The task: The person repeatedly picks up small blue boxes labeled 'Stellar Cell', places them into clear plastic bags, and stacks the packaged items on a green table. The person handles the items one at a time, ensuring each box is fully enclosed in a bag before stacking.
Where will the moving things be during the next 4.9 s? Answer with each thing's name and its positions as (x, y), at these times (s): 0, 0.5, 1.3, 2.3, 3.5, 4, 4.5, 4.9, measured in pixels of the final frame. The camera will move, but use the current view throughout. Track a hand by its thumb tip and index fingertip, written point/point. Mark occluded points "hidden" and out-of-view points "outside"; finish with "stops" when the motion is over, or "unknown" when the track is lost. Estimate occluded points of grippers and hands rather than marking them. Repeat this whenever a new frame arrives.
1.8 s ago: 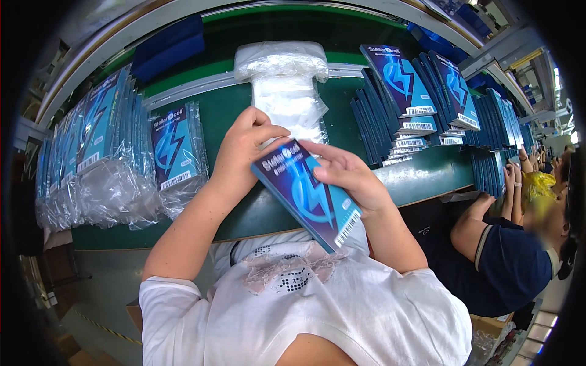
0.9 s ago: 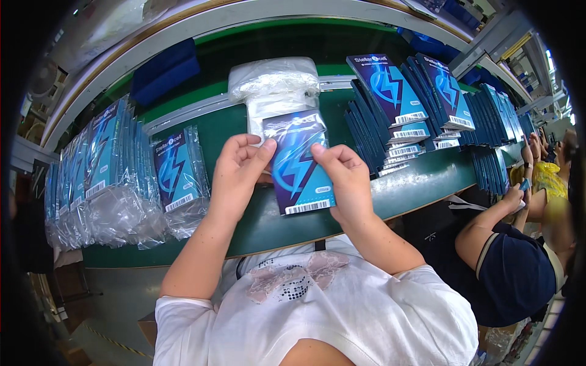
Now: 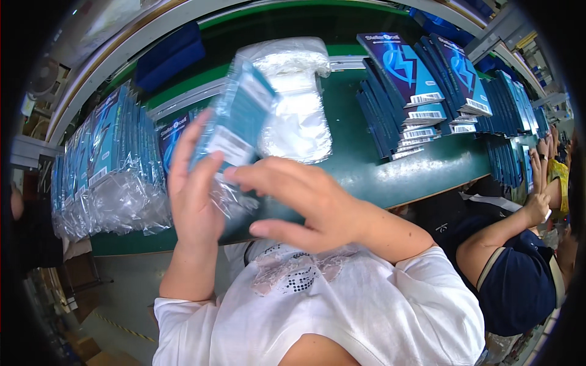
blue Stellar Cell box: (234, 124) (180, 144) (177, 152) (177, 152) (177, 152) hidden hidden hidden
blue Stellar Cell box: (403, 70) (403, 70) (366, 93) (315, 150) (189, 135) (175, 153) stops
blue Stellar Cell box: hidden hidden hidden (408, 83) (408, 83) (383, 82) (317, 197) (320, 177)
clear plastic bag: (233, 133) (192, 158) (181, 161) (181, 161) (181, 161) hidden hidden hidden
clear plastic bag: (298, 117) (298, 117) (291, 119) (299, 122) (192, 143) (179, 163) stops
clear plastic bag: hidden hidden hidden hidden (301, 120) (290, 122) (295, 115) (291, 113)
left hand: (216, 152)/(212, 115) (210, 177)/(199, 140) (275, 150)/(283, 143) (283, 155)/(284, 143) (197, 166)/(174, 131) (266, 161)/(278, 149) (274, 143)/(282, 132) (267, 138)/(268, 132)
right hand: (261, 222)/(238, 178) (388, 77)/(385, 53) (363, 135)/(383, 56) (331, 136)/(332, 140) (365, 89)/(371, 55) (371, 96)/(388, 64) (327, 171)/(301, 150) (323, 158)/(309, 138)

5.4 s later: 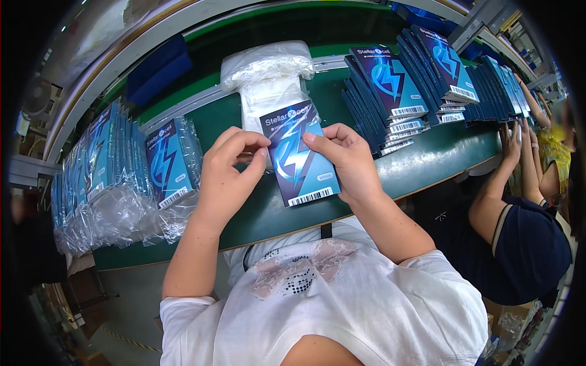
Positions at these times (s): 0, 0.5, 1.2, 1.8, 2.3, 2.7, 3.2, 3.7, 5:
blue Stellar Cell box: (301, 154) (294, 150) (332, 168) (163, 144) (166, 161) stops
blue Stellar Cell box: (389, 81) (389, 81) (389, 81) (389, 81) (389, 81) (371, 77) (354, 126) (329, 198) (305, 164)
clear plastic bag: (282, 126) (282, 126) (334, 168) (167, 157) (177, 173) (167, 172) stops
left hand: (263, 150)/(264, 141) (269, 130)/(268, 142) (271, 171)/(300, 178) (186, 177)/(163, 142) (202, 176)/(181, 141) (258, 169)/(273, 151) (265, 158)/(272, 144) (268, 159)/(268, 152) (274, 159)/(273, 145)
right hand: (307, 137)/(313, 136) (303, 132)/(306, 132) (371, 141)/(356, 134) (286, 226)/(258, 199) (378, 65)/(366, 53) (356, 90)/(372, 59) (399, 118)/(342, 85) (338, 168)/(314, 148) (317, 148)/(321, 147)

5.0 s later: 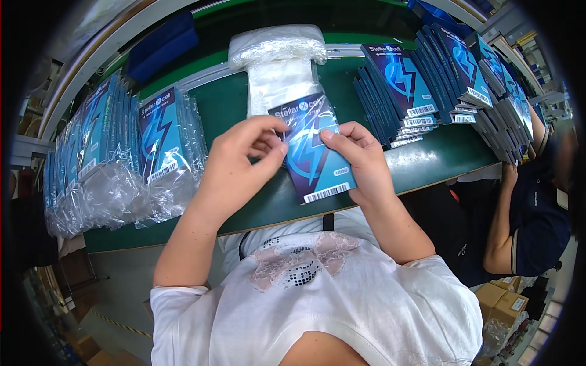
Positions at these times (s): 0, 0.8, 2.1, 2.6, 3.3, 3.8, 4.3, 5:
blue Stellar Cell box: (313, 149) (328, 158) (159, 137) (159, 137) (159, 137) (159, 137) (159, 137) hidden
blue Stellar Cell box: (400, 80) (400, 80) (393, 144) (316, 185) (329, 153) (333, 86) (238, 118) (235, 132)
clear plastic bag: (295, 114) (328, 163) (164, 153) (164, 153) (164, 153) (164, 153) (164, 153) hidden
clear plastic bag: hidden (288, 98) (292, 114) (293, 106) (307, 116) (316, 96) (233, 130) (195, 138)
stack of blue boxes: (456, 73) (456, 73) (456, 73) (456, 73) (456, 73) (456, 73) (456, 73) (412, 67)
left hand: (282, 142)/(282, 127) (273, 131)/(311, 134) (281, 155)/(286, 147) (258, 147)/(262, 139) (276, 152)/(271, 133) (286, 152)/(303, 137) (192, 168)/(196, 124) (343, 89)/(332, 95)
right hand: (327, 134)/(331, 133) (351, 141)/(336, 122) (406, 107)/(357, 111) (316, 160)/(293, 142) (327, 135)/(332, 140) (317, 141)/(334, 80) (291, 242)/(275, 203) (448, 79)/(422, 71)

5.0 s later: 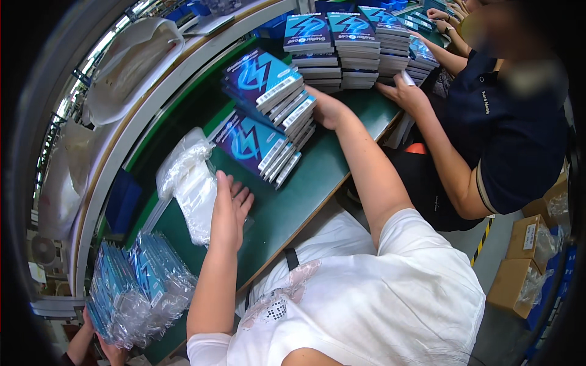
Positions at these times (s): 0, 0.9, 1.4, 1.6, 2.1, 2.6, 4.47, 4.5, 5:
blue Stellar Cell box: (247, 140) (247, 140) (247, 140) (247, 140) (247, 140) (247, 140) (268, 243) (268, 242) (269, 236)
clear plastic bag: (198, 201) (198, 201) (198, 201) (198, 201) (198, 201) (198, 201) (205, 212) stops
stack of blue boxes: (273, 96) (254, 116) (251, 119) (252, 117) (265, 104) (253, 105) stops
left hand: (216, 175)/(230, 174) (211, 117)/(239, 130) (207, 126)/(205, 125) (209, 119)/(211, 114) (226, 103)/(221, 102) (209, 121)/(207, 115) (216, 235)/(216, 232) (215, 235)/(216, 232) (213, 245)/(209, 237)
right hand: (296, 80)/(282, 91) (274, 87)/(268, 110) (271, 82)/(271, 98) (266, 72)/(267, 92) (274, 67)/(263, 82) (279, 58)/(279, 63) (250, 235)/(240, 222) (251, 232)/(241, 220) (249, 225)/(245, 209)

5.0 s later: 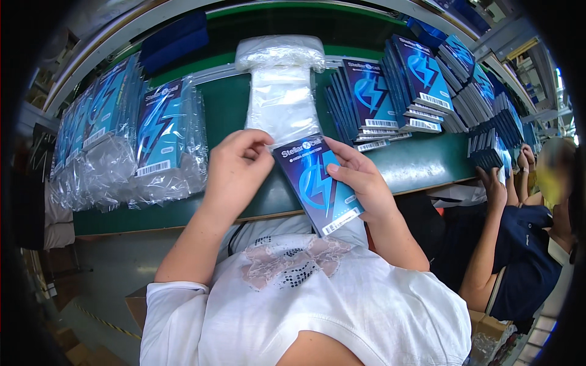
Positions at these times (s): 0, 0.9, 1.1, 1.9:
blue Stellar Cell box: (319, 185) (366, 126) (298, 157) (169, 103)
clear plastic bag: (284, 112) (381, 137) (290, 182) (170, 129)
left hand: (266, 152)/(269, 141) (286, 166)/(300, 143) (269, 138)/(299, 135) (203, 121)/(174, 96)
right hand: (329, 164)/(321, 144) (420, 132)/(426, 101) (270, 183)/(251, 164) (225, 138)/(230, 111)

